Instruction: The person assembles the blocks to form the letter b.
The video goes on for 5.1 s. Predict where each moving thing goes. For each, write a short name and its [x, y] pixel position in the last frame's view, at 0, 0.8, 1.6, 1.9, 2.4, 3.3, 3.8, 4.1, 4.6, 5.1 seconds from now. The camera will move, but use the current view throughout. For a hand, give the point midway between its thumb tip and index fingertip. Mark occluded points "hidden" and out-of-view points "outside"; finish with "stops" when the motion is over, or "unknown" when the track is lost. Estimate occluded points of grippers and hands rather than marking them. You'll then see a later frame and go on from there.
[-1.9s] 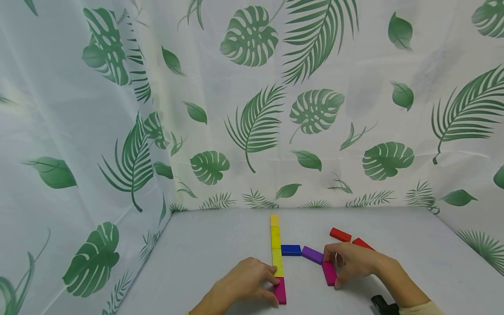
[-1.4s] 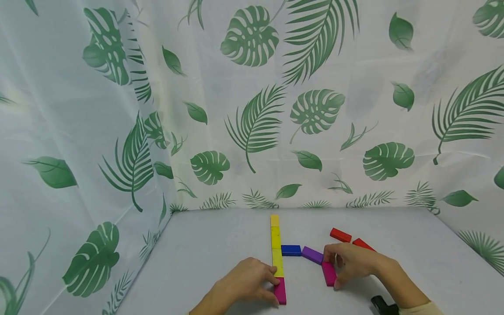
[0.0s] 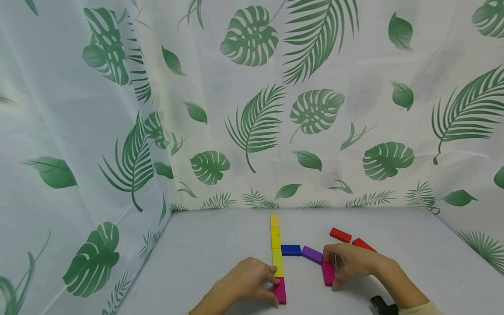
red block: [362, 243] [362, 243] [362, 243] [362, 243] [362, 243] [362, 243] [362, 246] [362, 247] [362, 251] [361, 255]
right hand: [336, 273] [336, 270] [335, 246] [339, 244] [349, 243] [359, 243] [363, 246] [364, 245] [363, 249] [362, 253]

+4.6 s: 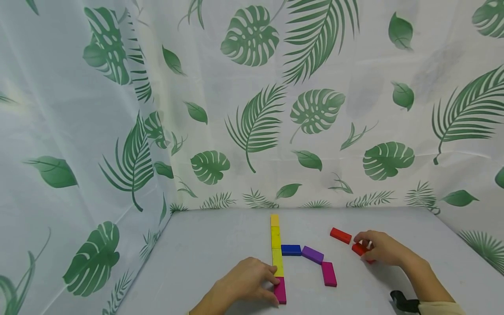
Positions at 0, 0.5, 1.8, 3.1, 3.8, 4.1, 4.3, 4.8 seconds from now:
red block: [362, 251] [361, 255] [334, 255] [311, 279] [310, 290] [310, 291] [311, 291] [315, 293]
right hand: [363, 249] [362, 253] [337, 254] [315, 277] [313, 289] [311, 290] [312, 291] [317, 293]

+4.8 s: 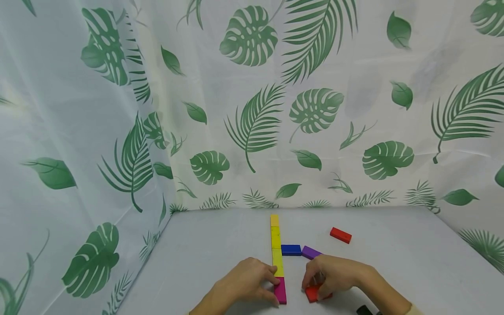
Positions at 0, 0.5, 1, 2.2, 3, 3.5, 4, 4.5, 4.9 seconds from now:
right hand: [317, 292] [320, 294] [322, 293] [323, 293] [318, 278] [318, 242] [324, 236] [332, 230] [338, 230]

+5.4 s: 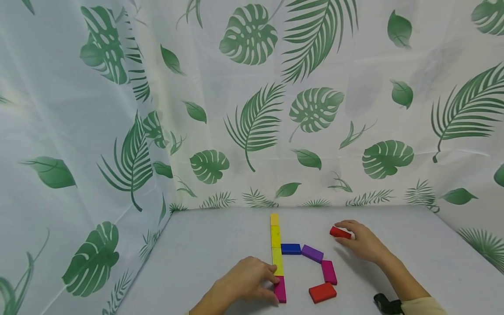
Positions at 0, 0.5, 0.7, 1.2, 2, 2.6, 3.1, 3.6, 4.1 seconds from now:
red block: [340, 234] [341, 234] [341, 234] [344, 240] [344, 241] [341, 240] [334, 239] [322, 241] [310, 251]
right hand: [342, 232] [343, 234] [344, 237] [349, 242] [348, 243] [345, 241] [338, 240] [325, 241] [312, 249]

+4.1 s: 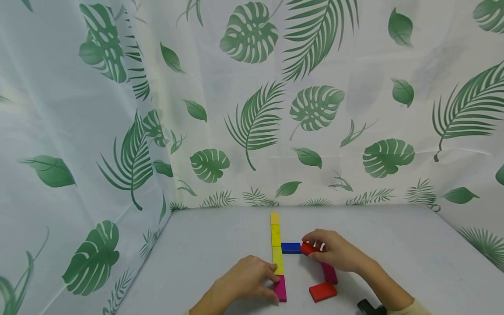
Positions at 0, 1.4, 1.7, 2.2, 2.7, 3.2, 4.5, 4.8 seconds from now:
red block: [310, 250] [296, 273] [295, 278] [293, 282] [294, 283] [295, 285] stops
right hand: [312, 248] [300, 271] [299, 276] [296, 281] [297, 282] stops

